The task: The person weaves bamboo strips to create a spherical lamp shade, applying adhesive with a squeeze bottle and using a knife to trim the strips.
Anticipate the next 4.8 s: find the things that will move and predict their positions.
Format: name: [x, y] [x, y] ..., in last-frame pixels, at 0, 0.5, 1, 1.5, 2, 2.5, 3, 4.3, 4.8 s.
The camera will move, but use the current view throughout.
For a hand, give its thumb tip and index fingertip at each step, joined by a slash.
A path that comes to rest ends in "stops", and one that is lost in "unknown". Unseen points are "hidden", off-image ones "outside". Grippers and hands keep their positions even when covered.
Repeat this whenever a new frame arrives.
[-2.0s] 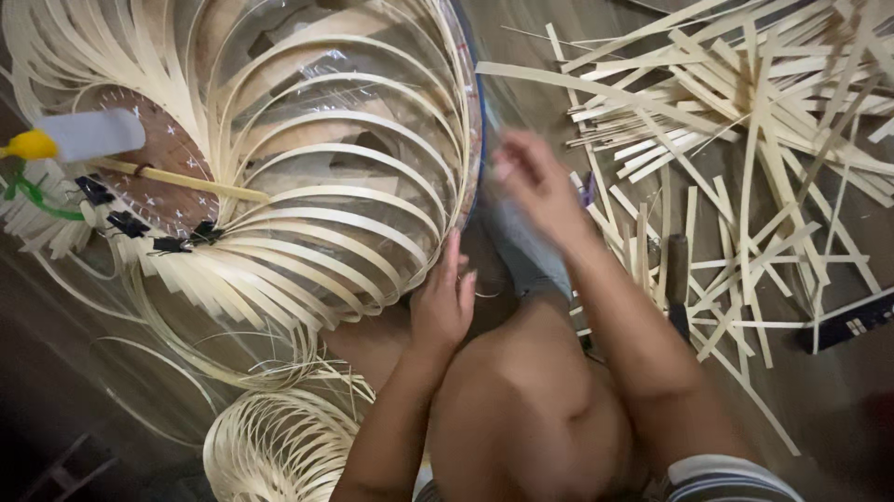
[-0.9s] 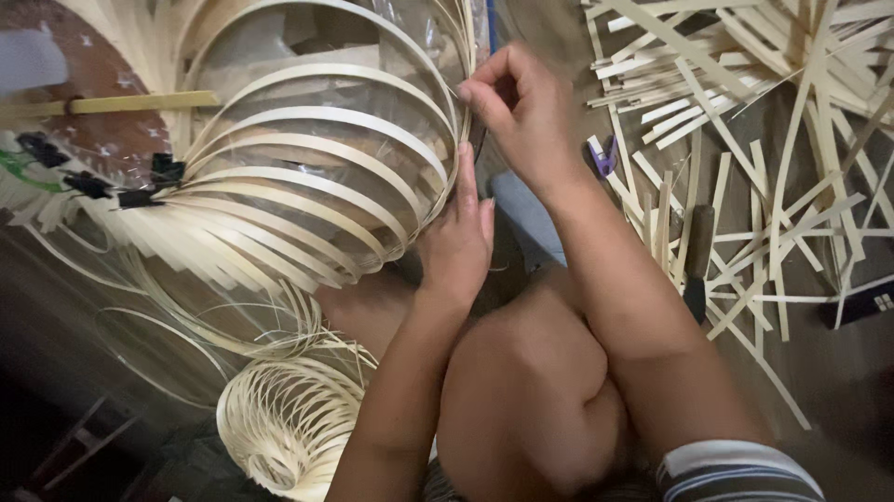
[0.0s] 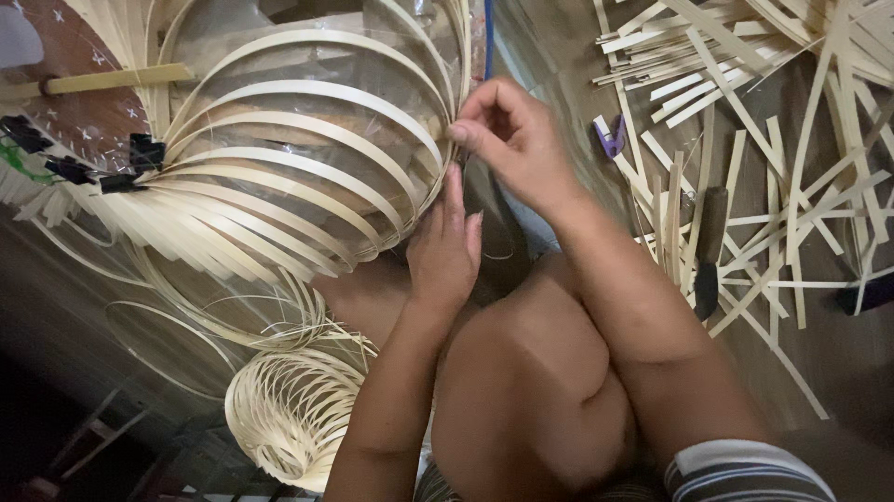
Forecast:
left hand: [478, 216]/[446, 167] [478, 209]/[449, 158] [461, 227]/[433, 183] [461, 227]/[437, 182] [470, 215]/[450, 166] [478, 204]/[455, 150] [463, 229]/[439, 184] [457, 227]/[438, 181] [473, 213]/[450, 159]
right hand: [453, 130]/[466, 125] [466, 113]/[480, 111] [463, 114]/[476, 111] [465, 110]/[475, 111] [465, 109]/[472, 108] [471, 119]/[481, 116] [468, 119]/[481, 116] [460, 152]/[475, 146] [476, 87]/[486, 94]

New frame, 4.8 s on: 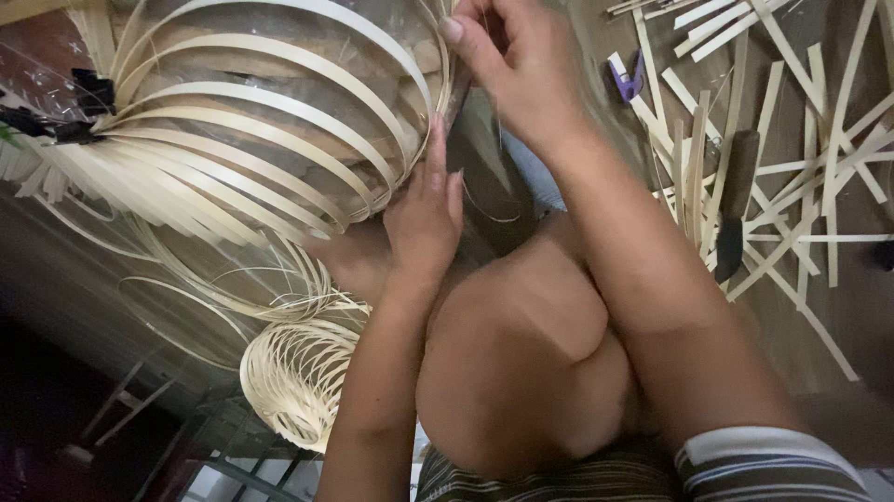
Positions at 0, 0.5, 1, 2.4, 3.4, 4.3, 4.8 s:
left hand: [462, 176]/[430, 115] [476, 165]/[444, 98] [472, 162]/[439, 97] [435, 204]/[404, 162] [451, 157]/[413, 97] [430, 177]/[405, 134] [414, 193]/[380, 158]
right hand: [450, 25]/[464, 33] [448, 23]/[458, 24] [453, 36]/[460, 37] [417, 130]/[445, 118] [442, 91]/[450, 80] [422, 87]/[444, 87] [393, 122]/[419, 120]

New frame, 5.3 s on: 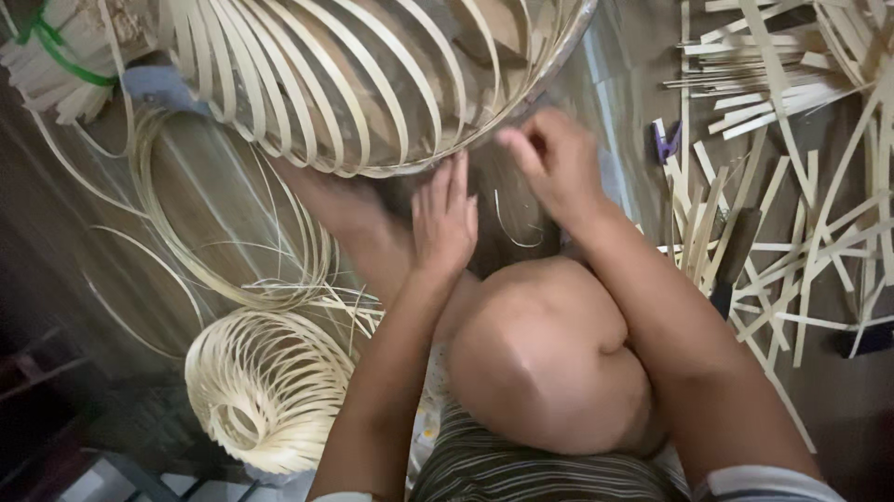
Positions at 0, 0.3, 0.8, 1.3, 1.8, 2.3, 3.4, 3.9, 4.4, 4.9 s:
squeeze glue bottle with yellow nozzle: hidden hidden hidden hidden hidden hidden hidden outside [616, 210] hidden
left hand: [473, 199]/[457, 152] [452, 200]/[438, 163] [446, 201]/[428, 164] [432, 203]/[418, 170] [425, 205]/[400, 171] [422, 210]/[400, 173] [236, 29]/outside outside [609, 177]/[630, 145] [603, 211]/[634, 185]
right hand: [495, 132]/[514, 133] [480, 163]/[459, 141] [483, 170]/[455, 155] [485, 179]/[445, 157] [468, 184]/[420, 168] [488, 194]/[459, 160] [685, 210]/[685, 198] [691, 236]/[692, 221] [663, 210]/[680, 173] [627, 214]/[637, 199]

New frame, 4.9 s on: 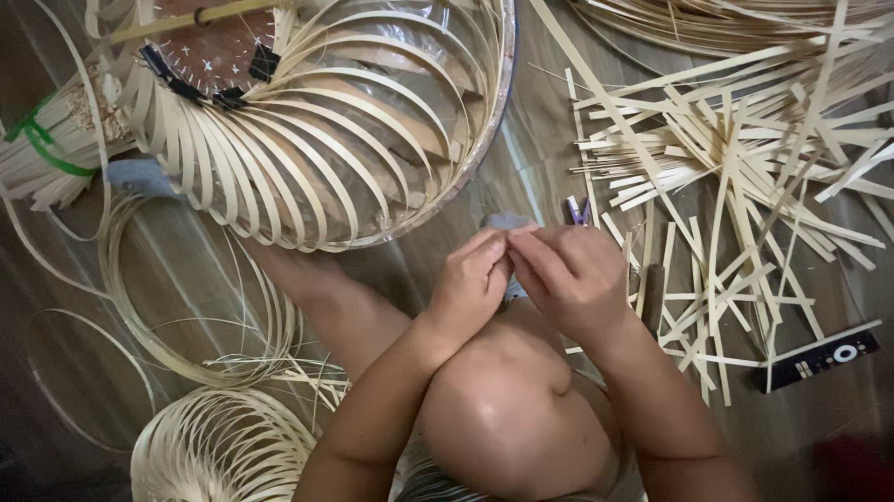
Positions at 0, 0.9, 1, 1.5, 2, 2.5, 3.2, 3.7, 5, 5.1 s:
left hand: [503, 251]/[521, 230] [512, 242]/[521, 221] [511, 245]/[525, 218] [511, 248]/[523, 215] [509, 247]/[521, 232] [505, 251]/[519, 218] [503, 245]/[521, 216] [504, 238]/[515, 210] [521, 265]/[521, 251] [521, 266]/[520, 253]
right hand: [516, 248]/[516, 233] [538, 238]/[530, 222] [525, 246]/[529, 229] [522, 242]/[523, 232] [531, 238]/[527, 225] [515, 247]/[516, 227] [517, 239]/[518, 230] [568, 215]/[545, 212] [511, 247]/[516, 206] [512, 246]/[514, 206]

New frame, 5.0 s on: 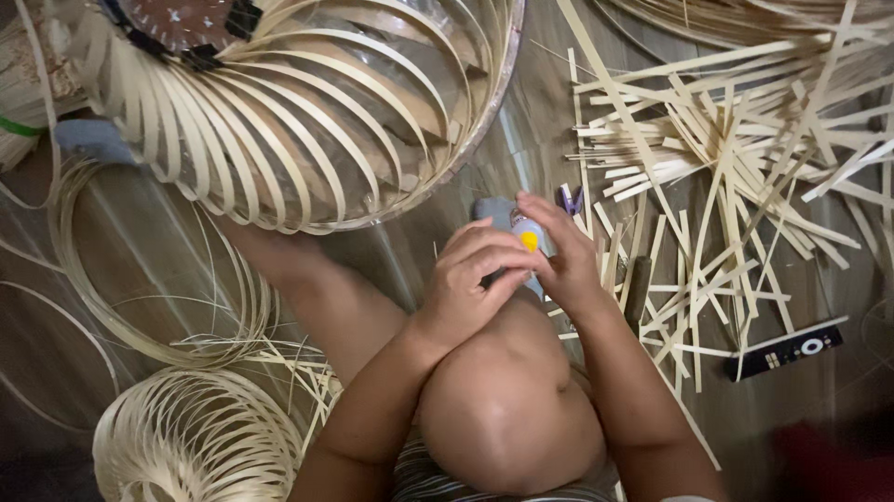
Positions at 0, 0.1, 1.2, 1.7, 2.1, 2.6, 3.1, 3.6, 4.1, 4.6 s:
squeeze glue bottle with yellow nozzle: [529, 234] [529, 234] [547, 194] [591, 109] [602, 120] [581, 135] [587, 127] [583, 130] [592, 105] [583, 137]
left hand: [527, 271]/[530, 259] [527, 273]/[528, 261] [480, 246]/[456, 200] [474, 292]/[474, 289] [474, 290]/[480, 259] [491, 297]/[508, 262] [497, 301]/[510, 263] [494, 302]/[509, 266] [495, 301]/[513, 264] [487, 299]/[511, 266]
right hand: [515, 246]/[525, 204] [516, 245]/[523, 203] [529, 215]/[548, 179] [580, 125]/[597, 94] [599, 129]/[609, 102] [573, 138]/[590, 118] [575, 132]/[600, 108] [572, 131]/[597, 112] [579, 107]/[605, 92] [579, 142]/[588, 123]

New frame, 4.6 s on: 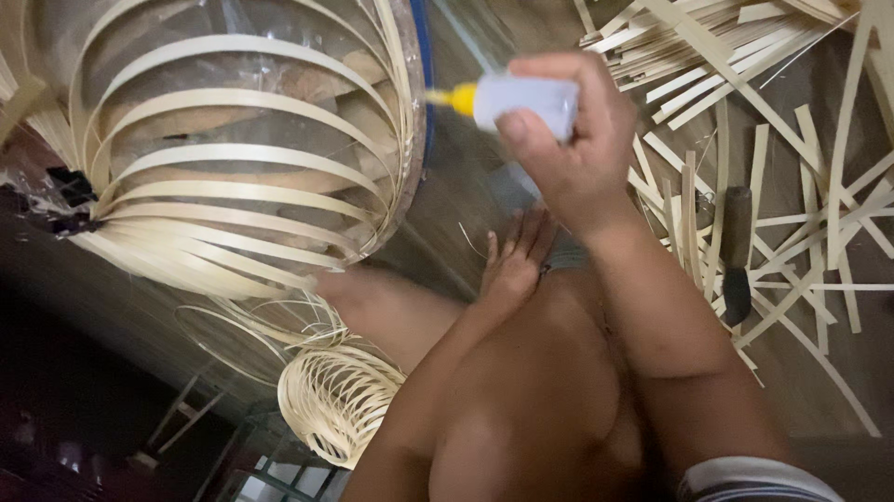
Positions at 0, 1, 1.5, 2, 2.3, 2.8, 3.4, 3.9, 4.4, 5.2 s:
squeeze glue bottle with yellow nozzle: [517, 105] [493, 157] [473, 156] [507, 155] [569, 117] [573, 64] [561, 57] [550, 95] [545, 97] [530, 128]
large bamboo lamp shade on its mold: [184, 114] [184, 114] [184, 114] [198, 140] [215, 129] [232, 111] stops
left hand: [535, 266]/[555, 222] [542, 259]/[547, 223] [536, 250]/[546, 226] [355, 263]/[341, 224] [439, 216]/[441, 170] [538, 282]/[548, 240] [541, 262]/[564, 216] [544, 257]/[562, 212] stops
right hand: [507, 119]/[523, 76] [479, 165]/[498, 133] [459, 168]/[478, 134] [501, 166]/[509, 135] [569, 126]/[575, 97] [567, 73]/[588, 49] [550, 62]/[575, 57] [538, 95]/[559, 70] [536, 105]/[554, 81] [517, 132]/[536, 103]

